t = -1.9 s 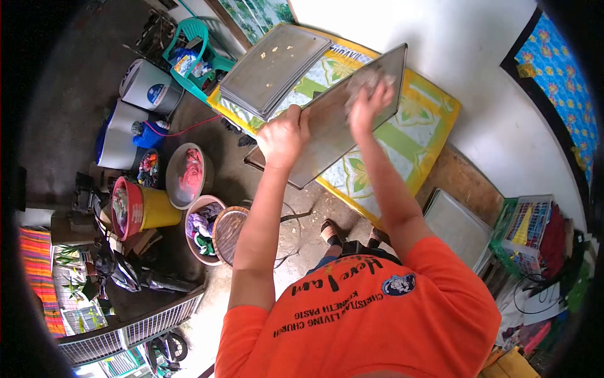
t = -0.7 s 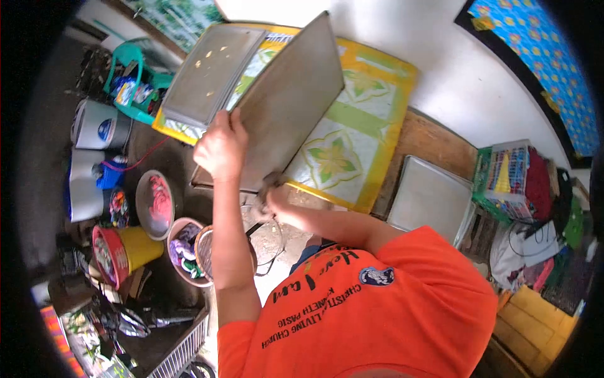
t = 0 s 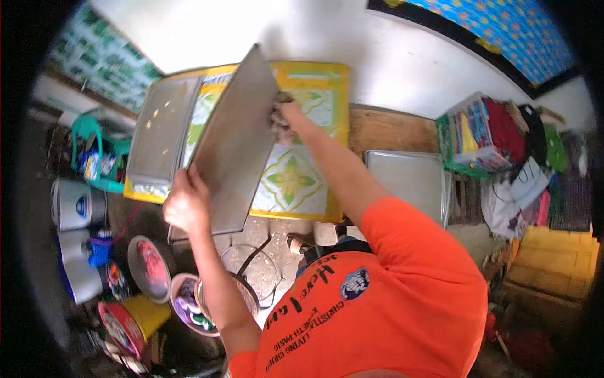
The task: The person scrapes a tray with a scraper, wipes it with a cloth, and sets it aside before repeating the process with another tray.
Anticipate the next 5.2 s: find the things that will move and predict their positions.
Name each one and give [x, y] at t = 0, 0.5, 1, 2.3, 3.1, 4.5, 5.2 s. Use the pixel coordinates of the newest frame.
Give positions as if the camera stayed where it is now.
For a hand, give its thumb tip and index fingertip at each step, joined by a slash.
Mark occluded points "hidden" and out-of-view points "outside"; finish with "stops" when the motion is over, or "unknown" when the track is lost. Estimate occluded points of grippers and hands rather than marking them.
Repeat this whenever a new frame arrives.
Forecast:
metal baking tray: [233, 146] [238, 151] [228, 142] [219, 166] [213, 172] [216, 163] [217, 186]
crumpled beige cloth: [281, 118] [255, 66] [202, 156] [192, 222] [196, 213] [259, 191] [249, 69]
left hand: [193, 165]/[187, 184] [193, 164]/[184, 178] [176, 164]/[180, 169] [179, 171]/[182, 184] [158, 164]/[187, 174] [179, 172]/[175, 181] [173, 212]/[169, 218]
right hand: [275, 103]/[278, 98] [255, 63]/[260, 53] [196, 190]/[194, 171] [194, 250]/[177, 246] [208, 236]/[198, 234] [263, 178]/[265, 175] [245, 77]/[259, 47]

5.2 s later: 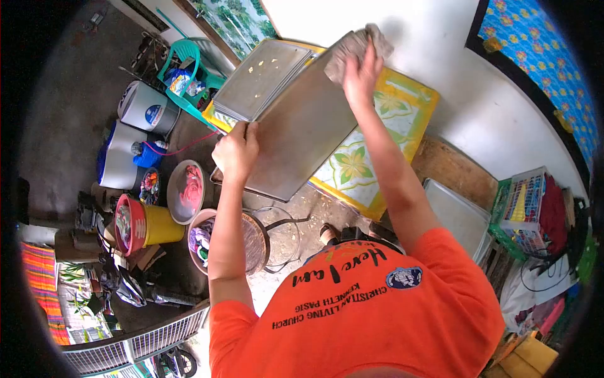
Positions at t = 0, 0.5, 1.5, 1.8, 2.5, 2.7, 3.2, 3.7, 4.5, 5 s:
metal baking tray: [297, 125] [299, 96] [305, 91] [298, 109] [303, 121] [298, 123] [312, 118] [331, 153] [318, 161] [307, 150]
crumpled beige cloth: [357, 52] [377, 90] [284, 194] [336, 125] [285, 90] [283, 88] [238, 170] [387, 120] [392, 136] [382, 106]
left hand: [254, 125]/[246, 130] [228, 126]/[223, 131] [265, 109]/[258, 117] [258, 120]/[252, 127] [250, 134]/[224, 125] [256, 171]/[236, 166] [256, 172]/[249, 167] [272, 185]/[283, 180] [256, 175]/[263, 177] [243, 163]/[254, 161]
right hand: [352, 56]/[369, 40] [381, 83]/[376, 78] [271, 180]/[266, 165] [334, 111]/[338, 98] [270, 103]/[268, 87] [262, 106]/[263, 90] [238, 177]/[220, 164] [388, 112]/[393, 102] [397, 137]/[394, 128] [400, 133]/[413, 121]

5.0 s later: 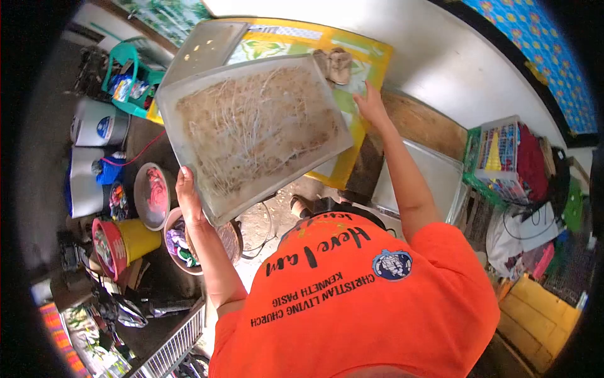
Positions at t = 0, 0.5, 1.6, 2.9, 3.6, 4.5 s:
metal baking tray: [253, 130] [385, 138] [413, 175] stops
metal baking tray with crumbs: [203, 52] [203, 52] [203, 52] [203, 52] [199, 65] [200, 53]
left hand: [183, 166]/[196, 158] [366, 124]/[368, 127] [298, 123]/[298, 130] [194, 106]/[195, 111] [193, 105]/[193, 109] [198, 78]/[202, 84]
right hand: [353, 93]/[366, 79] [394, 134]/[406, 120] [340, 147]/[341, 132] [280, 146]/[278, 129] stops

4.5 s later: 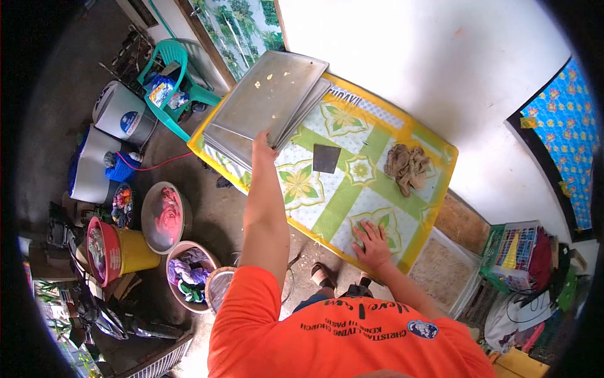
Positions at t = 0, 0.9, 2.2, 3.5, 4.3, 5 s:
metal baking tray with crumbs: [269, 96] [291, 182] [351, 236] [366, 222] stops
dark square scraper: [326, 158] hidden [324, 156] [408, 184] [385, 190] [391, 205]
left hand: [268, 131]/[269, 137] [263, 262]/[257, 236] [323, 294]/[321, 288] [335, 283]/[324, 268] [337, 284]/[325, 268] [336, 284]/[314, 265]
right hand: [356, 245]/[358, 229] [374, 230]/[385, 216] [319, 164]/[342, 155] [405, 185]/[410, 187] [378, 193]/[381, 200] [390, 210]/[398, 212]

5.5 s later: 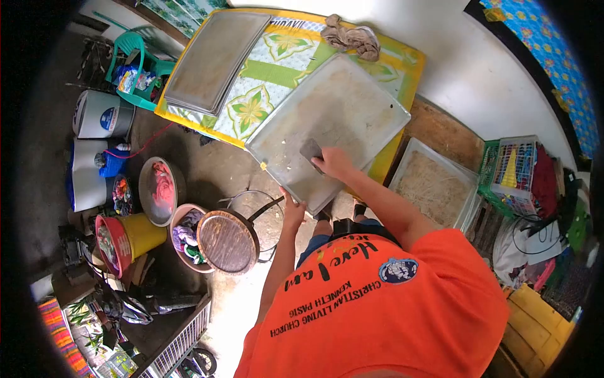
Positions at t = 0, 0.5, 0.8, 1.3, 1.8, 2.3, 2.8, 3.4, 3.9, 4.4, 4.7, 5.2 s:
metal baking tray with crumbs: [327, 130] [323, 132] [325, 132] [323, 132] [322, 132] [321, 134] [323, 132] [324, 131] [321, 130] [321, 131] [319, 132] [314, 135]
dark square scraper: [311, 153] [398, 103] [368, 116] [314, 153] [283, 165] [315, 165] [310, 164] [325, 136] [364, 88] [295, 115] [288, 119] [382, 105]
left hand: [304, 203]/[279, 188] [304, 201]/[279, 186] [304, 201]/[278, 187] [304, 201]/[279, 186] [303, 201]/[279, 187] [304, 202]/[301, 195] [306, 206]/[295, 194] [306, 206]/[282, 190] [305, 204]/[282, 188] [305, 204]/[283, 188] [304, 206]/[282, 189] [306, 210]/[306, 203]
right hand: [313, 160]/[324, 155] [395, 107]/[408, 108] [364, 120]/[375, 121] [315, 161]/[327, 157] [286, 167]/[300, 166] [320, 168]/[335, 167] [315, 168]/[327, 166] [325, 144]/[337, 144] [356, 92]/[366, 98] [291, 123]/[303, 124] [284, 124]/[296, 128] [376, 106]/[383, 116]

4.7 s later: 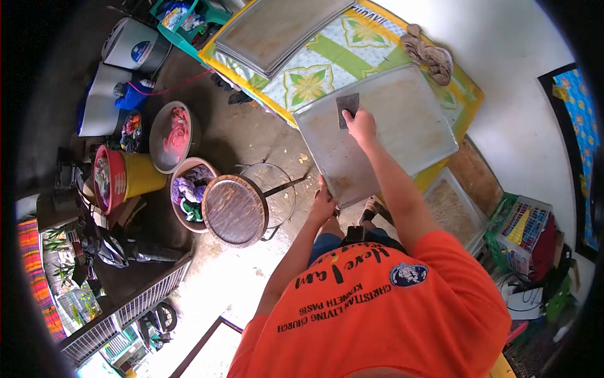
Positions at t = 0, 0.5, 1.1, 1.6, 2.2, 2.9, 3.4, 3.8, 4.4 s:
dark square scraper: [347, 109] [441, 131] [375, 158] [342, 144] [388, 144] [411, 110] [378, 99] [308, 126] [308, 127]
left hand: [335, 200]/[318, 176] [338, 205]/[338, 199] [337, 213]/[338, 197] [333, 216]/[333, 195] [331, 190]/[313, 172] stops
right hand: [342, 113]/[351, 120] [435, 129]/[438, 141] [370, 162]/[381, 168] [337, 153]/[348, 157] [384, 150]/[393, 155] [409, 121]/[410, 123] [380, 111]/[382, 113] [321, 129]/[322, 129] [308, 128]/[314, 127]

